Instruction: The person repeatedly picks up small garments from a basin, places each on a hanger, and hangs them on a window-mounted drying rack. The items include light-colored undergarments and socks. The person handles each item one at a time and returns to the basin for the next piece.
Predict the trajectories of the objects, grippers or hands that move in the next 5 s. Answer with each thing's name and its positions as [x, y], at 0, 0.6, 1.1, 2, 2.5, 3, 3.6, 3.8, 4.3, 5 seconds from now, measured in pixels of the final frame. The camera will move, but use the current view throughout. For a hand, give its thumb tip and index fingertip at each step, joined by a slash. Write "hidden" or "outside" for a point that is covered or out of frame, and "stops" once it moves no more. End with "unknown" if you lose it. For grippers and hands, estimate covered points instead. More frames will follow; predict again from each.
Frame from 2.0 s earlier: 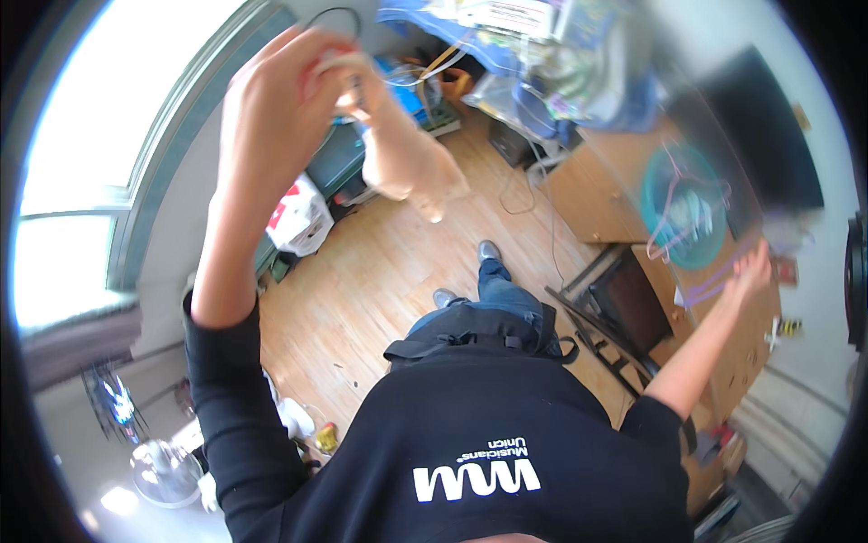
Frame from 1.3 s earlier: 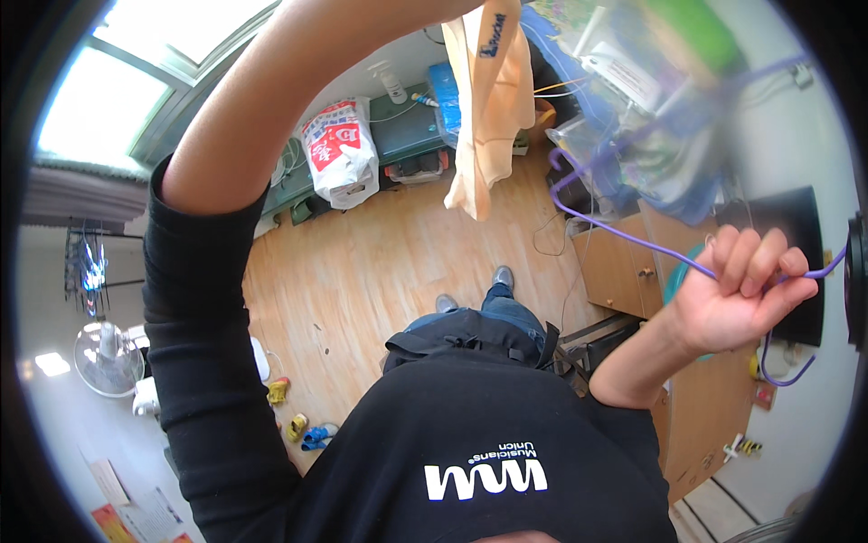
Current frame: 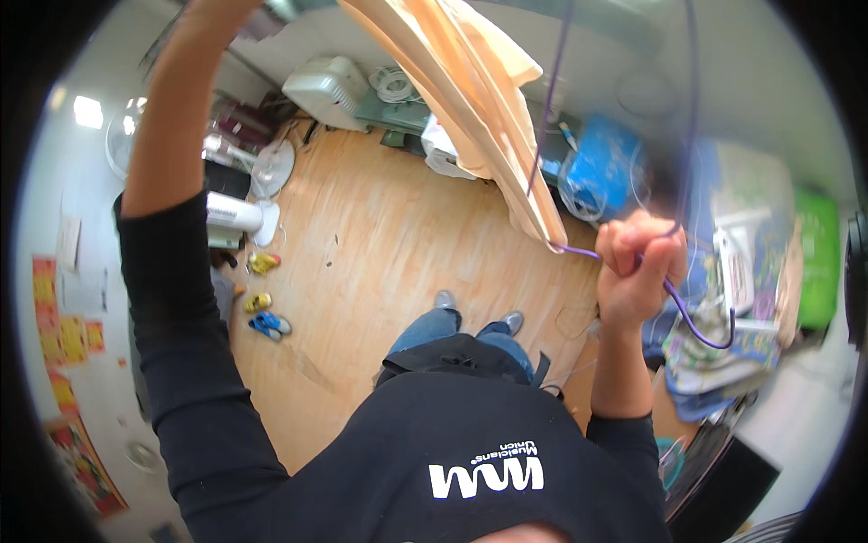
beige underwear: [468, 95] [297, 133] [238, 116] [161, 88] [162, 84] [180, 73] [185, 68] [191, 69] [173, 81] [167, 125]
purple hanger: [624, 190] [315, 101] [229, 87] [158, 67] [155, 66] [177, 42] [183, 43] [187, 50] [162, 78] [163, 118]
blue-gray hanger: hidden hidden hidden [194, 43] [194, 43] [194, 43] [194, 43] [194, 43] [194, 43] [194, 21]
left hand: outside [264, 93]/[269, 93] [208, 122]/[207, 115] [138, 116]/[139, 119] [131, 112]/[136, 114] [151, 88]/[155, 92] [157, 86]/[162, 83] [170, 66]/[170, 58] [153, 81]/[158, 80] [157, 118]/[159, 119]
right hand: [673, 250]/[626, 240] [322, 94]/[342, 106] [225, 84]/[232, 85] [170, 45]/[171, 36] [184, 33]/[196, 30] [219, 3]/[222, 2] [224, 3]/[227, 2] [223, 14]/[225, 13] [228, 17]/[236, 17] [209, 35]/[230, 25]

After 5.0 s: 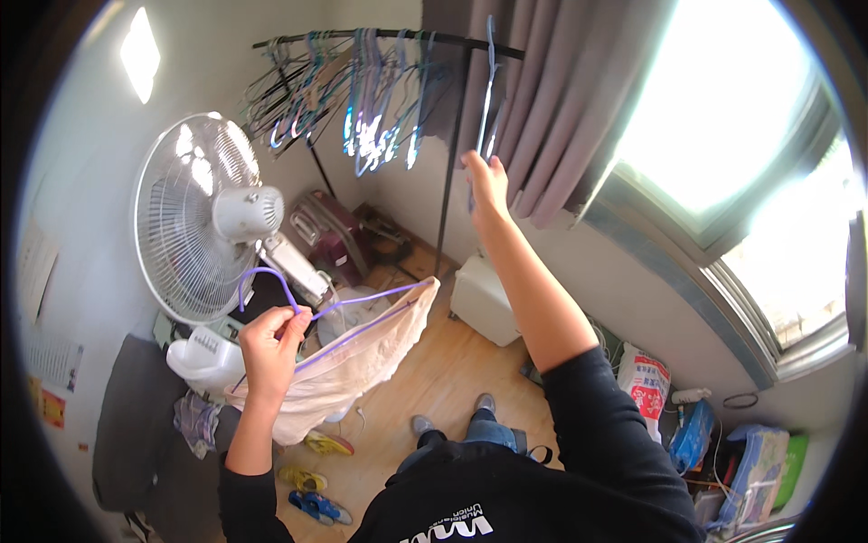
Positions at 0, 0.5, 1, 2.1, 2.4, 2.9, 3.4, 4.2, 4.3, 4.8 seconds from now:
beige underwear: [346, 364] [600, 305] [797, 343] hidden hidden hidden hidden hidden hidden hidden
purple hanger: [325, 326] [645, 213] hidden hidden hidden hidden hidden hidden hidden hidden
blue-gray hanger: [487, 109] [750, 452] [797, 429] hidden hidden hidden [624, 219] [501, 165] [501, 165] hidden
left hand: [305, 313]/[303, 313] [660, 176]/[634, 185] unknown
right hand: [465, 159]/[485, 160] [659, 539]/[675, 465] [695, 514]/[730, 458] unknown

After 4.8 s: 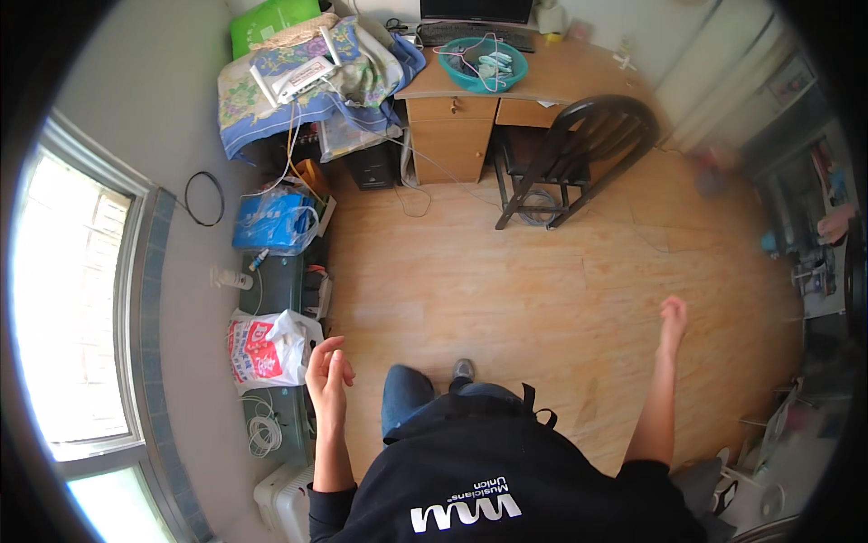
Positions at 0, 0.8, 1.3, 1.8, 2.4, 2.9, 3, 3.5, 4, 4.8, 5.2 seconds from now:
mint green underwear with blue waistband: [498, 64] [498, 64] [511, 50] [502, 37] [497, 15] [340, 117] [319, 138] [275, 175] [275, 115] [288, 176] [291, 210]
pink hanger: [475, 61] [475, 61] [475, 61] [481, 41] [438, 34] stops
left hand: [336, 351]/[338, 338] [409, 84]/[410, 78] [402, 95]/[401, 93] [497, 100]/[481, 86] [468, 49]/[459, 49] [308, 119]/[306, 117] [294, 124]/[293, 125] [246, 128]/[223, 123] [197, 95]/[207, 100] [232, 206]/[236, 213] [311, 272]/[305, 284]
right hand: [660, 301]/[660, 294] [522, 65]/[522, 66] [521, 52]/[530, 54] [519, 33]/[526, 38] outside [387, 81]/[386, 91] [369, 105]/[366, 122] [267, 131]/[252, 133] [262, 62]/[258, 73] [306, 94]/[299, 103] [363, 122]/[355, 125]

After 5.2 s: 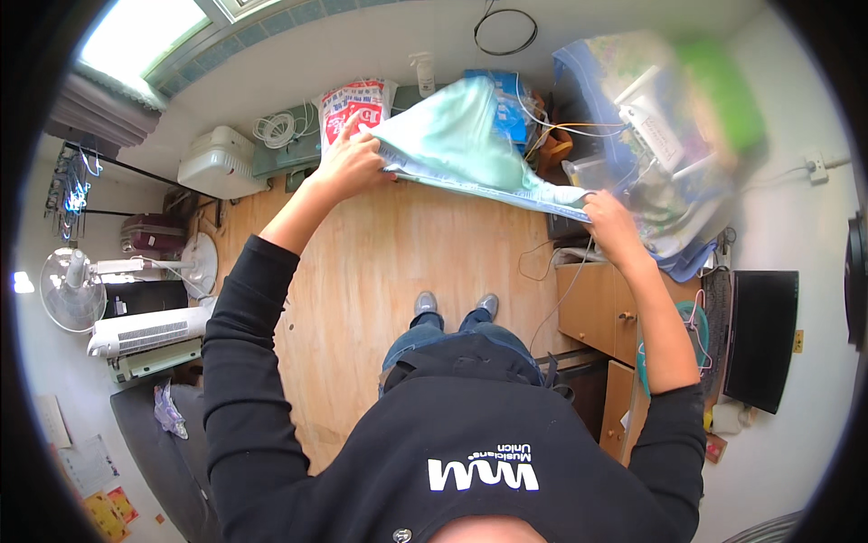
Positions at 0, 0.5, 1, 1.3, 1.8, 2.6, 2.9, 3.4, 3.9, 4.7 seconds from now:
mint green underwear with blue waistband: [464, 147] [494, 203] [525, 204] [501, 205] [464, 289] [570, 155] [588, 144] [566, 111] [455, 222] [588, 57]
left hand: [391, 183]/[378, 177] [418, 163]/[388, 130] [451, 159]/[466, 158] [477, 154]/[514, 160] [370, 268]/[373, 264] [411, 35]/[434, 22] [447, 75]/[442, 79] outside [376, 172]/[372, 164] outside
right hand: [585, 224]/[581, 214] [557, 257]/[568, 247] [623, 230]/[633, 207] [518, 257]/[515, 251] [546, 274]/[544, 280] [683, 179]/[661, 170] [678, 223]/[692, 212] [733, 128]/[729, 136] [582, 220]/[585, 221] [774, 88]/[775, 86]

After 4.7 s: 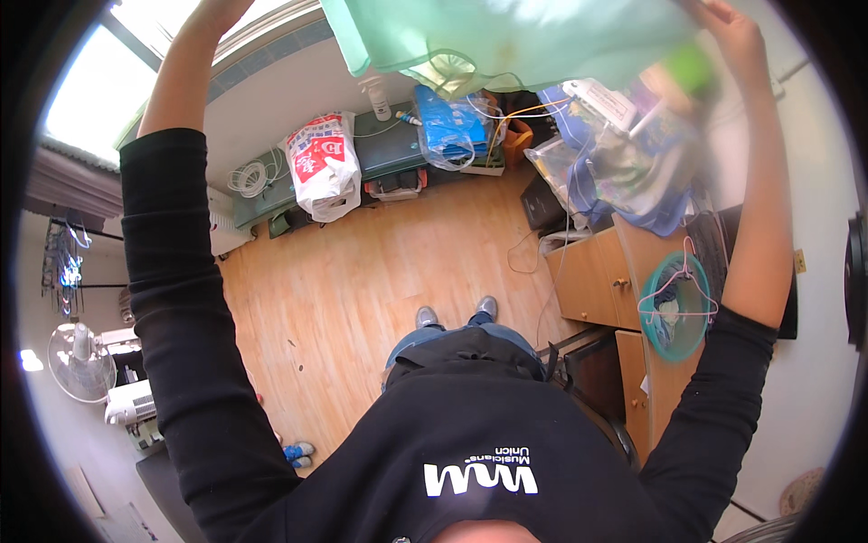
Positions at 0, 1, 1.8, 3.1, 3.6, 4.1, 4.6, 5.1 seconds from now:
mint green underwear with blue waistband: [509, 38] [513, 107] [616, 209] [600, 223] [528, 224] [511, 240] [526, 241] [481, 122]
left hand: outside [576, 163]/[591, 148] [583, 265]/[571, 243] [530, 209]/[556, 199] [469, 177]/[509, 173] [470, 219]/[494, 217] [471, 280]/[479, 260] [363, 84]/[371, 80]
right hand: [693, 10]/[696, 10] [615, 139]/[624, 141] [643, 199]/[627, 180] [710, 236]/[670, 189] [610, 216]/[604, 201] [570, 248]/[575, 224] [604, 179]/[609, 176] [592, 98]/[601, 94]

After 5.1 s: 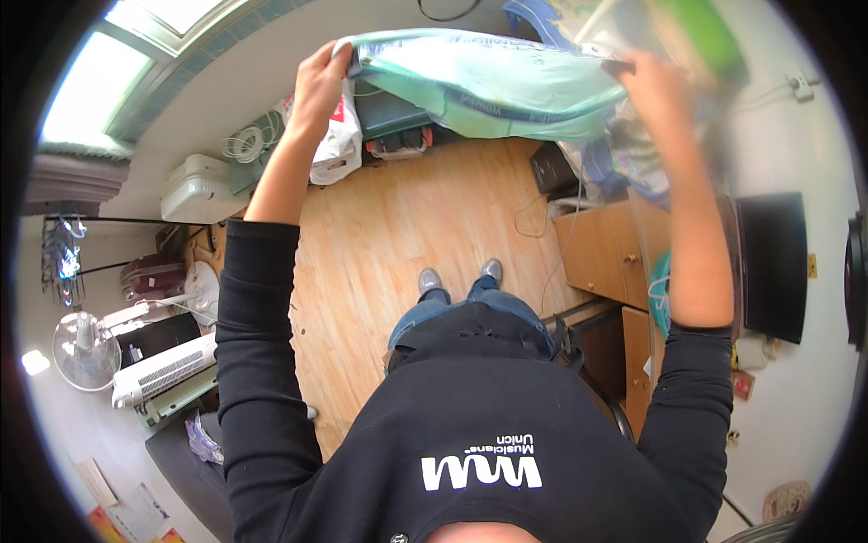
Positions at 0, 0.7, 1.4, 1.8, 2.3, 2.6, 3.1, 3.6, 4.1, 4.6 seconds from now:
mint green underwear with blue waistband: [488, 84] [378, 15] [444, 105] [495, 210] [493, 223] [481, 238] [477, 244] [491, 225] [471, 220] [429, 109]
pink hanger: [660, 288] [660, 288] [660, 288] [660, 288] [660, 288] [660, 288] [660, 288] [660, 288] [660, 288] [687, 268]
left hand: [350, 44]/[360, 39] outside/[219, 5] [306, 117]/[310, 106] [372, 180]/[388, 173] [376, 174]/[389, 166] [369, 196]/[378, 183] [350, 194]/[360, 177] [330, 160]/[339, 140] [331, 121]/[341, 97] [332, 39]/[344, 12]
right hand: [616, 65]/[626, 62] outside [590, 39]/[600, 42] [625, 178]/[632, 175] [626, 220]/[631, 217] [617, 230]/[622, 228] [628, 231]/[634, 229] [645, 234]/[654, 227] [563, 279]/[568, 267] [668, 256]/[671, 255]

